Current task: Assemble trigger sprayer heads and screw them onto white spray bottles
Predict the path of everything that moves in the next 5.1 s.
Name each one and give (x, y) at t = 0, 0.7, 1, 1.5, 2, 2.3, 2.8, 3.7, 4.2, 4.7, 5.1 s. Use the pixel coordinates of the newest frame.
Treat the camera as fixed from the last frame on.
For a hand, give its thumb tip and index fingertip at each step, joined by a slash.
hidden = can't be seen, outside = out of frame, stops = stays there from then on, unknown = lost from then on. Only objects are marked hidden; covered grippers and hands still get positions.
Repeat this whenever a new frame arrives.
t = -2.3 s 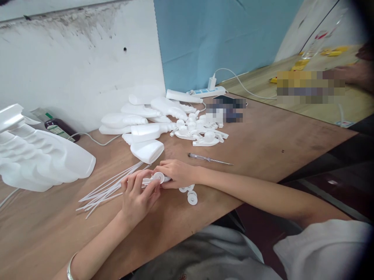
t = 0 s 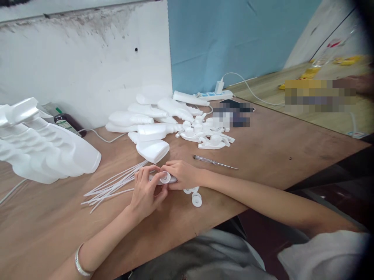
white trigger sprayer head: (164, 178) (163, 178) (164, 178) (164, 179) (164, 178) (162, 179) (163, 179) (163, 178) (162, 176) (160, 169) (158, 173)
left hand: (163, 183)/(166, 175) (162, 184)/(164, 176) (163, 183)/(165, 176) (163, 184)/(166, 177) (163, 183)/(167, 178) (162, 183)/(166, 182) (163, 183)/(167, 182) (162, 185)/(164, 176) (156, 181)/(158, 172) (155, 179)/(156, 171) (150, 185)/(154, 169)
right hand: (164, 185)/(162, 177) (164, 185)/(164, 179) (163, 185)/(163, 178) (164, 185)/(163, 178) (164, 185)/(164, 178) (165, 185)/(163, 177) (164, 186)/(164, 177) (163, 185)/(162, 177) (164, 182)/(159, 173) (164, 174)/(159, 164) (164, 174)/(157, 168)

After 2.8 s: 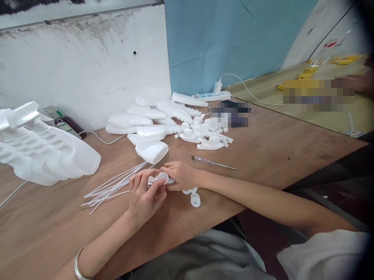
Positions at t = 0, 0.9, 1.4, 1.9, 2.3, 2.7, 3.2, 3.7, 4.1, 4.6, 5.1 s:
white trigger sprayer head: (161, 180) (161, 179) (161, 177) (159, 170) stops
thin white dip tube: (109, 198) (109, 198) (109, 198) (109, 198) (109, 198) (108, 221) (117, 215) (119, 215) (122, 215) (119, 192) (135, 189)
left hand: (161, 184)/(166, 182) (160, 186)/(162, 177) (155, 182)/(157, 173) (154, 180)/(154, 172) (149, 186)/(153, 170) (151, 184)/(152, 171) (148, 184)/(151, 170) (144, 185)/(153, 170) (147, 182)/(153, 167) (152, 183)/(159, 172) (172, 218)/(178, 221)
right hand: (163, 186)/(162, 178) (162, 186)/(161, 178) (163, 183)/(158, 174) (162, 175)/(157, 165) (163, 175)/(156, 169) stops

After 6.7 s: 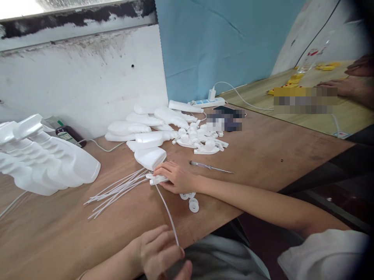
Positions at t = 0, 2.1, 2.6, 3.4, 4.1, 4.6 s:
thin white dip tube: (169, 213) (171, 203) (172, 182) (164, 158) (177, 145) (177, 146)
left hand: (181, 257)/(182, 258) (165, 240)/(169, 240) (163, 200)/(164, 200) (159, 186)/(154, 186) (163, 196)/(166, 190) (164, 201)/(170, 189)
right hand: (162, 182)/(155, 177) (159, 181)/(154, 176) (164, 167)/(163, 164) (161, 180)/(154, 172) (159, 170)/(157, 173) (159, 167)/(160, 171)

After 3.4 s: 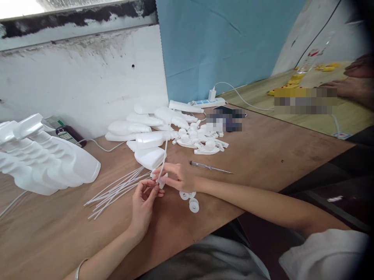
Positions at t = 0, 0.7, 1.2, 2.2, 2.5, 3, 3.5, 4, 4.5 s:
white trigger sprayer head: (160, 180) (159, 177) (161, 178) (169, 179) (169, 178) (167, 181) (169, 183) stops
thin white dip tube: (164, 158) (178, 145) (178, 146) (177, 134) (173, 132) (167, 141) (166, 142) stops
left hand: (159, 186)/(155, 186) (163, 196)/(166, 189) (164, 201)/(170, 189) (165, 201)/(167, 182) stops
right hand: (162, 180)/(155, 171) (159, 170)/(158, 172) (159, 167)/(160, 171) (166, 160)/(165, 168) (166, 159)/(166, 167) (164, 164)/(164, 174) (163, 165)/(165, 173) (163, 166)/(167, 173) (163, 168)/(165, 176)

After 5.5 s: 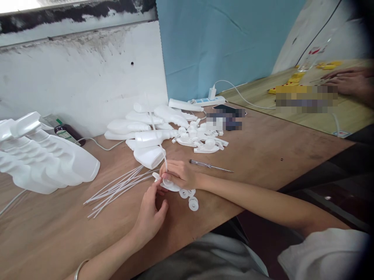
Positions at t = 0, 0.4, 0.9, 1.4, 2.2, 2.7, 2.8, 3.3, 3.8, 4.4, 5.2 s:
white trigger sprayer head: (168, 184) (165, 182) (159, 183) (160, 184) (160, 184) (161, 186) (161, 186) (160, 188) (160, 188) (161, 187) (164, 183)
thin white dip tube: (160, 143) (166, 133) (171, 138) (163, 134) (167, 131) (160, 142) (163, 139) (159, 152) (153, 156) (156, 156) (162, 144)
left hand: (164, 200)/(165, 180) (162, 199)/(162, 179) (156, 190)/(147, 183) (160, 191)/(159, 188) (159, 193)/(160, 190) (161, 198)/(165, 187) (162, 199)/(164, 187) (162, 197)/(164, 191) (161, 197)/(165, 192) (161, 198)/(165, 193) (162, 187)/(158, 181)
right hand: (164, 175)/(165, 180) (162, 173)/(164, 177) (161, 175)/(161, 177) (160, 173)/(160, 171) (160, 170)/(160, 166) (159, 173)/(163, 172) (159, 173)/(164, 174) (158, 174)/(162, 177) (157, 174)/(161, 176) (157, 177)/(161, 177) (161, 169)/(163, 168)

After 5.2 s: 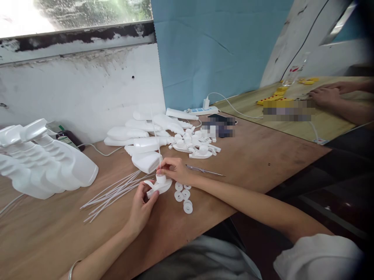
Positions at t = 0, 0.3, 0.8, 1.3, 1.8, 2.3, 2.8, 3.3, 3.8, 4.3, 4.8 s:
white trigger sprayer head: (160, 186) (162, 190) (161, 190) (161, 189) (160, 190) (161, 191) (145, 178) (128, 179) (123, 184) stops
thin white dip tube: (159, 149) (164, 154) (162, 150) (163, 149) (169, 148) (171, 148) (153, 165) hidden hidden hidden hidden
white spray bottle body: (148, 144) (148, 144) (144, 145) (143, 139) (196, 73) (204, 67) (170, 127) (160, 142) (157, 148) stops
left hand: (158, 190)/(155, 184) (162, 195)/(159, 188) (161, 194)/(157, 189) (160, 195)/(156, 190) (159, 194)/(155, 189) (160, 194)/(156, 189) (143, 178)/(142, 175) (126, 177)/(131, 176) (129, 179)/(131, 177) (128, 177)/(131, 177) (132, 184)/(129, 176)
right hand: (157, 172)/(159, 172) (169, 155)/(160, 160) (155, 155)/(146, 141) (154, 146)/(150, 135) (200, 73)/(196, 75) (205, 69)/(204, 70) (174, 125)/(174, 124) (165, 146)/(166, 140) (161, 155)/(161, 147) stops

